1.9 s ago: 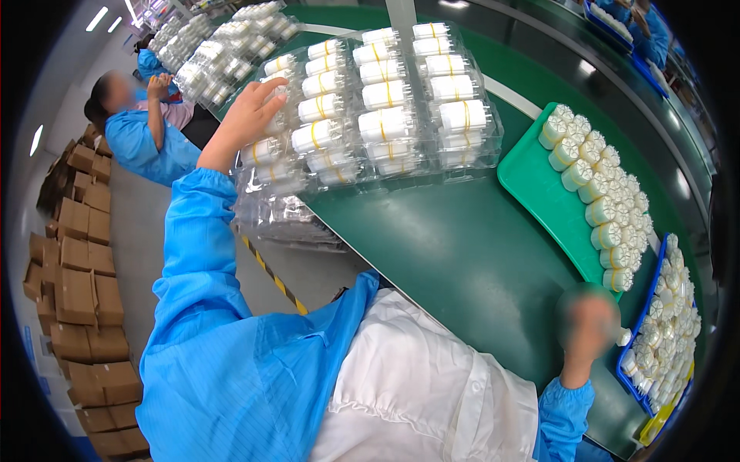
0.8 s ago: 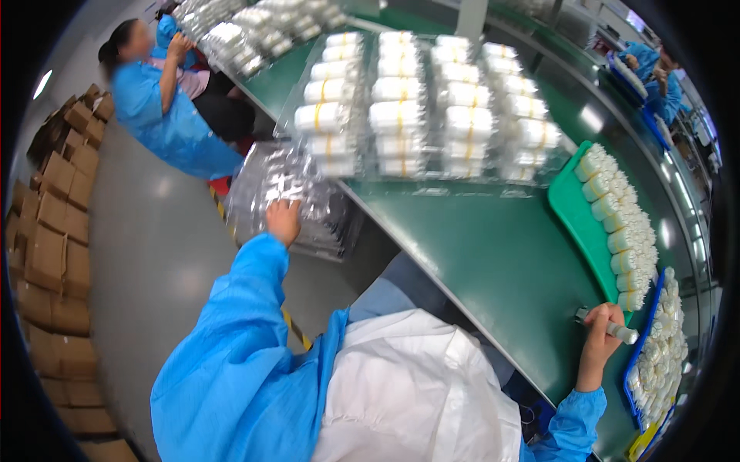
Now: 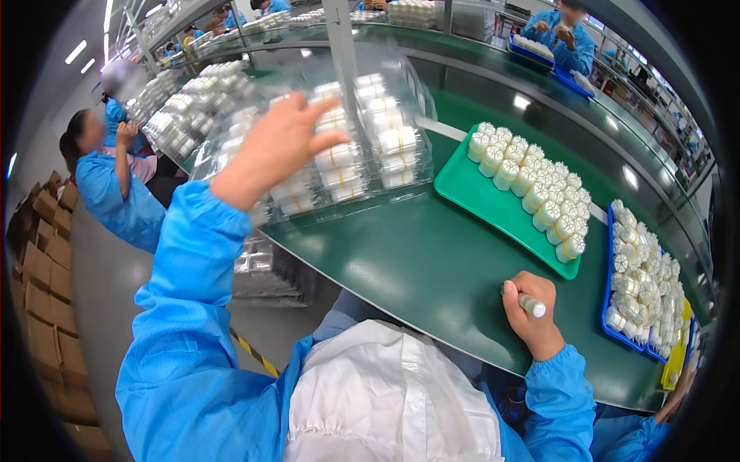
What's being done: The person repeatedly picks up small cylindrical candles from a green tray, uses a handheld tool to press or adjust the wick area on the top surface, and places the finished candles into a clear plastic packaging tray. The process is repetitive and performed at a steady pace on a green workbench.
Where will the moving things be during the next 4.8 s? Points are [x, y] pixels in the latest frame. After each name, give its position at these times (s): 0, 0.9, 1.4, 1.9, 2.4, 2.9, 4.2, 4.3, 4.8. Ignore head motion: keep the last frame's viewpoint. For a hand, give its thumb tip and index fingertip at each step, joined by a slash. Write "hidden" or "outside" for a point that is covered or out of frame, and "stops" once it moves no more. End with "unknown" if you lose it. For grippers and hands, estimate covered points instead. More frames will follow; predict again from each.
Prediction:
syringe-like hand tool with metal tip: [524, 301] [523, 305] [538, 280] [570, 268] [561, 277] [565, 272] [565, 270] [574, 269] [568, 268]
white rubber-banded candle bundle: [490, 163] [492, 155] [493, 157] [495, 265] [497, 272] [500, 271] stops
left hand: [338, 141]/[328, 105] [510, 185]/[512, 156] [507, 190]/[516, 162] [489, 284]/[507, 252] [492, 293]/[510, 259] [492, 289]/[518, 256] [489, 281]/[519, 243] [491, 281]/[522, 242] [492, 288]/[511, 253]
right hand: [506, 284]/[514, 297] [504, 281]/[517, 293] [514, 267]/[521, 284] [548, 248]/[547, 267] [532, 256]/[534, 276] [540, 253]/[537, 274] [547, 250]/[545, 271] [557, 248]/[554, 269] [557, 250]/[550, 269]

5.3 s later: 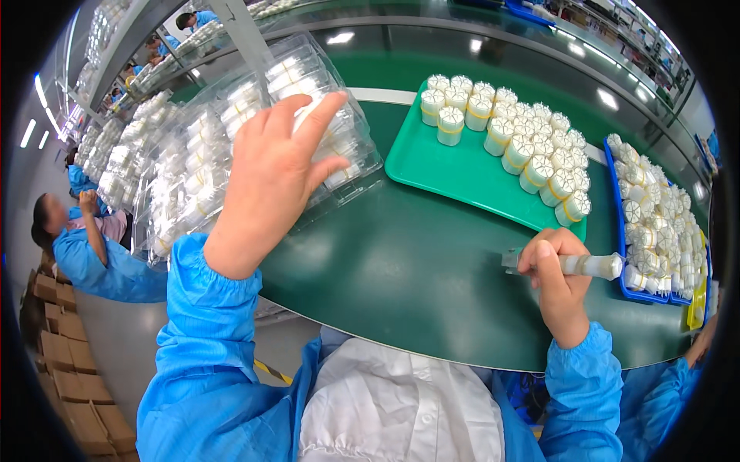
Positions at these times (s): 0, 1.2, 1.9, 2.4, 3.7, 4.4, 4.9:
syringe-like hand tool with metal tip: [563, 264] [542, 274] [586, 257] [562, 277] [580, 263] [573, 258] [564, 239]
white rubber-banded candle bundle: [450, 126] [454, 125] [477, 266] [480, 270] [486, 268] [490, 270] [471, 250]
left hand: [322, 145]/[337, 97] [450, 143]/[453, 115] [479, 286]/[494, 244] [480, 292]/[498, 249] [482, 289]/[503, 232] [482, 289]/[511, 237] [488, 238]/[487, 222]
right hand: [537, 242]/[537, 264] [507, 257]/[516, 273] [559, 232]/[558, 258] [522, 254]/[528, 279] [549, 239]/[550, 270] [547, 237]/[547, 267] [535, 221]/[535, 250]

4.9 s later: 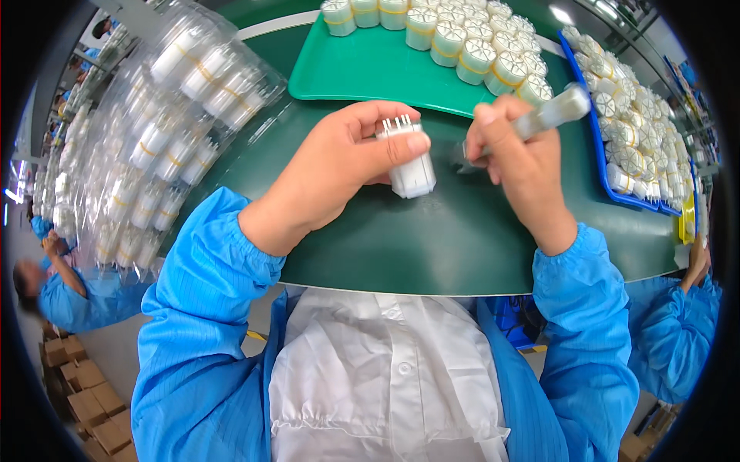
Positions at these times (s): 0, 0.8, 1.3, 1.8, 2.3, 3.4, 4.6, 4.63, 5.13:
syringe-like hand tool with metal tip: [524, 127] [493, 153] [487, 160] [510, 165] [630, 114] [530, 207] [527, 227] [527, 230] [531, 217]
green plastic tray: [419, 58] [419, 58] [419, 58] [419, 58] [427, 66] [419, 99] stops
white rubber-banded candle bundle: [407, 158] [88, 82] [112, 101] [133, 116] stops
white rubber-banded candle bundle: [533, 92] [533, 92] [533, 92] [533, 92] [533, 92] [394, 232] [421, 234] stops
left hand: [419, 137]/[420, 122] [107, 92]/[85, 64] [136, 85]/[119, 67] [300, 78]/[302, 61] [467, 162]/[463, 119] [410, 255]/[404, 190] [424, 252]/[429, 198] [421, 250]/[425, 197] [423, 258]/[432, 199]
right hand: [480, 108]/[489, 146] [452, 140]/[469, 166] [446, 151]/[464, 172] [457, 147]/[482, 163] [618, 75]/[603, 100] [475, 190]/[485, 211] [467, 213]/[479, 230] [468, 214]/[478, 230] [469, 205]/[485, 227]

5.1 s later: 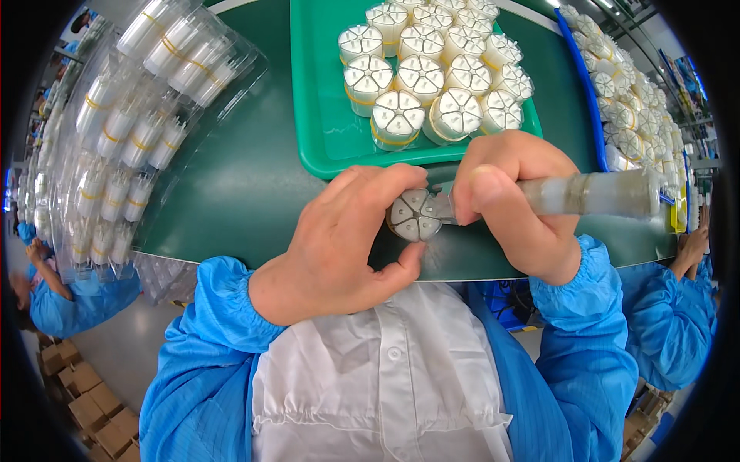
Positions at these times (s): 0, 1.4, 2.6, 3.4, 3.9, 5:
syringe-like hand tool with metal tip: [540, 196] [561, 190] [532, 190] [546, 198] [553, 190] [551, 187]
white rubber-banded candle bundle: [415, 215] [417, 226] [64, 183] stops
white rubber-banded candle bundle: [397, 119] [397, 119] [402, 118] [423, 208] [424, 210] [431, 210]
left hand: [412, 240]/[423, 173] [410, 259]/[416, 196] [409, 148]/[397, 90] [423, 235]/[437, 154] [421, 237]/[428, 157] [421, 238]/[443, 160]
right hand: [469, 180]/[485, 206] [508, 168]/[511, 195] [466, 170]/[479, 196] [487, 175]/[497, 203] [489, 169]/[501, 203] [488, 168]/[503, 203]

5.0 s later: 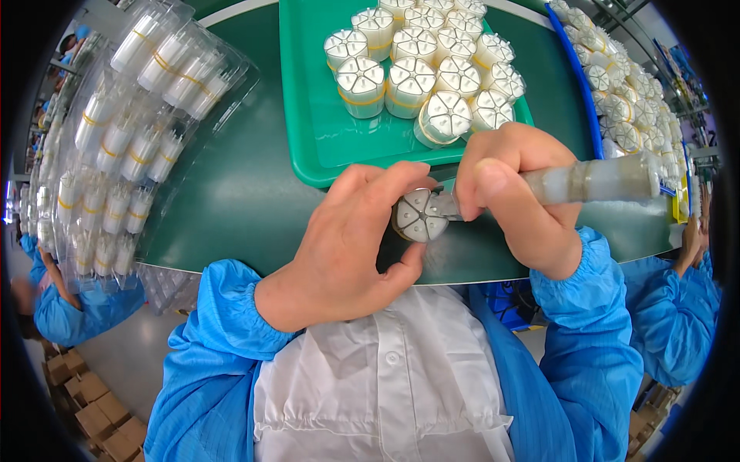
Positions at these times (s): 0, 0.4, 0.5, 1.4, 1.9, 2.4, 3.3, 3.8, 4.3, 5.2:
syringe-like hand tool with metal tip: [540, 187] [551, 191] [540, 189] [512, 177] [518, 185] [506, 182] [551, 174] [522, 221] [527, 200] [532, 194]
white rubber-banded candle bundle: [421, 215] [420, 218] [420, 219] [165, 213] [37, 277] hidden hidden hidden hidden hidden
white rubber-banded candle bundle: [361, 87] [361, 87] [361, 87] [361, 87] [361, 87] [361, 87] [400, 218] [400, 219] [405, 219] [409, 222]
left hand: [414, 242]/[429, 164] [412, 243]/[422, 162] [418, 247]/[426, 166] [150, 227]/[137, 168] [44, 270]/[27, 259] [62, 235]/[54, 219] [418, 249]/[405, 187] [415, 237]/[404, 185] [401, 233]/[408, 176] [411, 244]/[414, 168]
right hand: [473, 170]/[492, 206] [485, 171]/[501, 204] [475, 173]/[494, 204] [480, 152]/[483, 178] [482, 161]/[488, 186] [460, 168]/[469, 193] [497, 142]/[508, 182] [458, 193]/[472, 219] [457, 178]/[475, 213] [465, 173]/[484, 209]

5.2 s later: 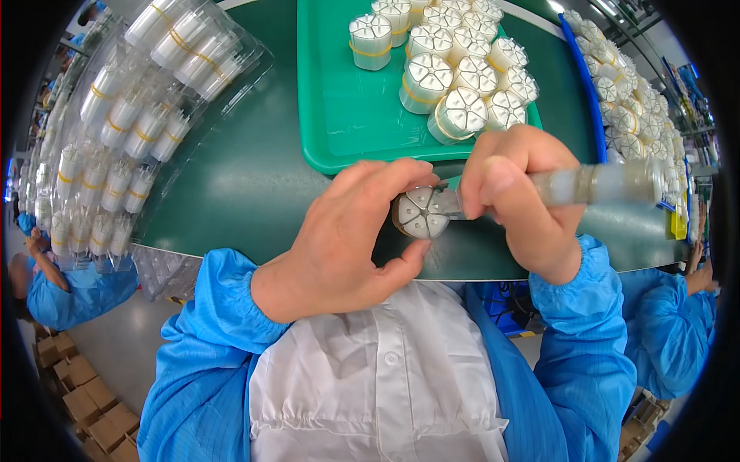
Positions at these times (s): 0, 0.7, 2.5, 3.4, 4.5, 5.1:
syringe-like hand tool with metal tip: [543, 189] [540, 174] [542, 195] [552, 175] [559, 170] [550, 173]
white rubber-banded candle bundle: [421, 213] [422, 217] [235, 136] stops
white rubber-banded candle bundle: [370, 42] [370, 42] [414, 208] [423, 207] stops
left hand: [418, 237]/[428, 159] [415, 243]/[430, 178] [412, 232]/[412, 166] [418, 236]/[426, 150] [415, 234]/[428, 149] [418, 232]/[434, 154]
right hand: [481, 165]/[496, 202] [490, 159]/[502, 193] [478, 168]/[492, 203] [490, 153]/[504, 191] [498, 145]/[514, 186] [492, 145]/[502, 182]

